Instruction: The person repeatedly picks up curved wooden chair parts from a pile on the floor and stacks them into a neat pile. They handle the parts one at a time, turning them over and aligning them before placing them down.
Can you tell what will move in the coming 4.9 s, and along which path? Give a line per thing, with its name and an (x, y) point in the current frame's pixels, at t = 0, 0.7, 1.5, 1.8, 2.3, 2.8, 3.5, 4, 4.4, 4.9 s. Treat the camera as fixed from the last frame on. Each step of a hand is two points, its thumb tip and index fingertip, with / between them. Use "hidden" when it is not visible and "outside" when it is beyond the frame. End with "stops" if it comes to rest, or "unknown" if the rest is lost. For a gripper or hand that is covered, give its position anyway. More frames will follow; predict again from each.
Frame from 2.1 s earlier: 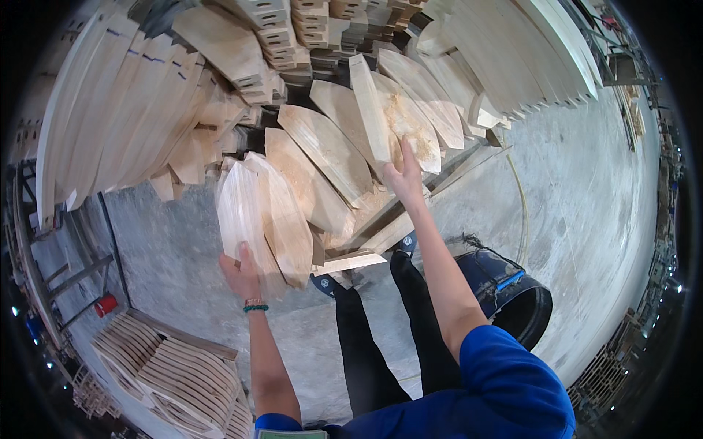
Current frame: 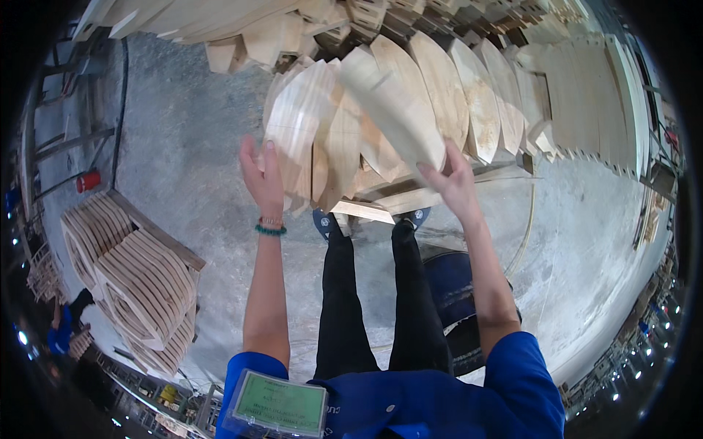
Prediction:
curved pale wooden chair part: (393, 112) (286, 179) (270, 116) (287, 96) (300, 93) (294, 96) (323, 104) (291, 120) (304, 106) (310, 123)
left hand: (275, 146)/(256, 139) (247, 166)/(267, 156) (269, 129)/(269, 123) (282, 128)/(277, 119) (268, 116)/(269, 112) (254, 112)/(261, 111) (322, 129)/(295, 102) (310, 139)/(281, 120) (275, 145)/(277, 137) (378, 100)/(347, 75)
right hand: (422, 171)/(419, 136) (394, 167)/(389, 149) (278, 152)/(310, 122) (280, 142)/(318, 119) (273, 143)/(315, 116) (272, 144)/(312, 109) (337, 134)/(330, 125) (337, 146)/(332, 132) (286, 162)/(318, 133) (600, 190)/(592, 181)

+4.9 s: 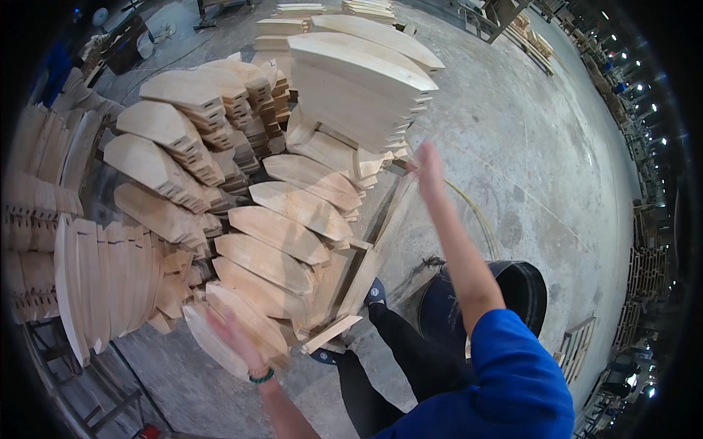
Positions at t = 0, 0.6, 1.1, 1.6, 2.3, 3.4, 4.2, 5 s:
curved pale wooden chair part: (362, 59) (361, 71) (364, 142) (277, 224) (286, 220) (261, 252) (263, 252) (266, 255)
curved pale wooden chair part: (360, 75) (352, 84) (316, 150) (287, 215) (297, 211) (293, 214) (299, 210) (296, 215)
curved pale wooden chair part: (358, 86) (348, 94) (320, 151) (297, 203) (308, 200) (301, 197) (307, 191) (311, 201)
curved pale wooden chair part: (356, 95) (346, 102) (321, 146) (300, 188) (310, 185) (301, 183) (303, 179) (302, 196)
left hand: (235, 306)/(216, 301) (403, 87)/(361, 110) (384, 186)/(350, 172) (266, 237)/(242, 231) (304, 212)/(272, 214) (278, 257)/(259, 261) stops
right hand: (433, 145)/(429, 141) (441, 110)/(419, 115) (401, 152)/(384, 160) (318, 209)/(319, 186) (327, 204)/(323, 194) (323, 222)/(323, 203) (318, 206)/(323, 196) (349, 246)/(358, 233)

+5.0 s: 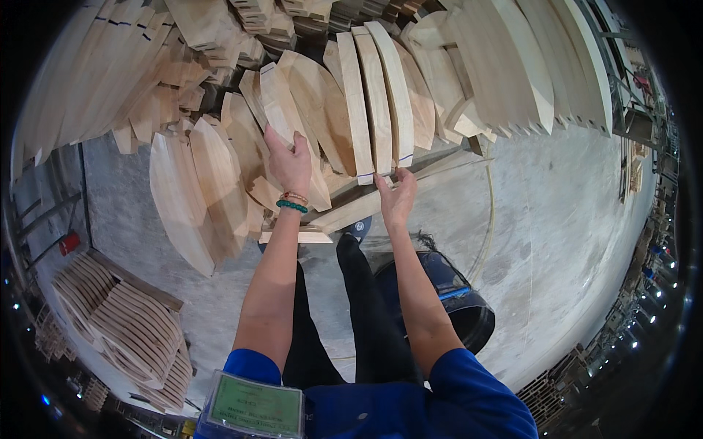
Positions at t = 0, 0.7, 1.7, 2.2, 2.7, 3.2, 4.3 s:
curved pale wooden chair part: (286, 123) (276, 129) (235, 139) (262, 135) (247, 192) (161, 263) (161, 263)
curved pale wooden chair part: (376, 101) (399, 124) (304, 102) (303, 117) (314, 160) (238, 187) (178, 212)
left hand: (297, 132)/(267, 121) (287, 142)/(258, 130) (275, 178)/(237, 166) (288, 170)/(265, 158) (248, 208)/(243, 191) (167, 289)/(160, 272) (165, 272)/(178, 258)
right hand: (380, 175)/(398, 170) (398, 183)/(413, 172) (316, 167)/(340, 133) (319, 155)/(335, 127) (329, 184)/(340, 156) (252, 209)/(268, 175) (177, 300)/(176, 253)

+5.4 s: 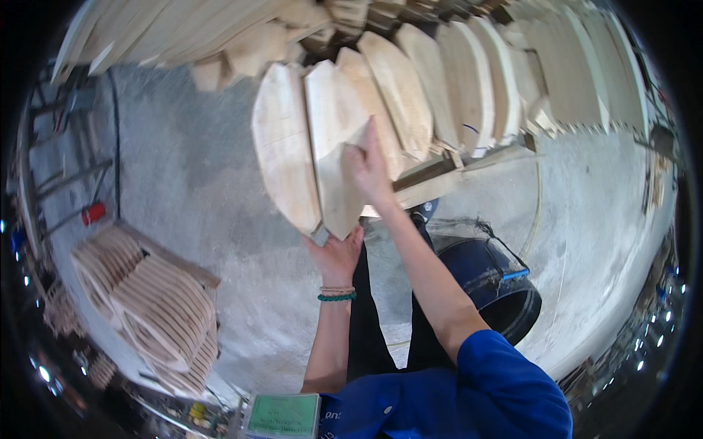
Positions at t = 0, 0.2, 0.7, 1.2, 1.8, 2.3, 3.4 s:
curved pale wooden chair part: (338, 148) (334, 145) (351, 137) stops
curved pale wooden chair part: (468, 88) (468, 88) (462, 85) (463, 53) (459, 95) (425, 88) (288, 150)
curved pale wooden chair part: (499, 79) (499, 79) (488, 62) (478, 39) (471, 82) (464, 75) (443, 89)
left hand: (301, 233)/(337, 215) (290, 231)/(332, 207) (332, 235)/(359, 228) (364, 231)/(379, 221) (445, 180)/(414, 137) (438, 146)/(400, 116) (299, 221)/(279, 205)
right hand: (351, 144)/(371, 115) (337, 149)/(358, 118) (469, 85)/(502, 70) (497, 94)/(511, 71) (488, 101)/(482, 77) (457, 120)/(462, 83) (417, 119)/(469, 113)

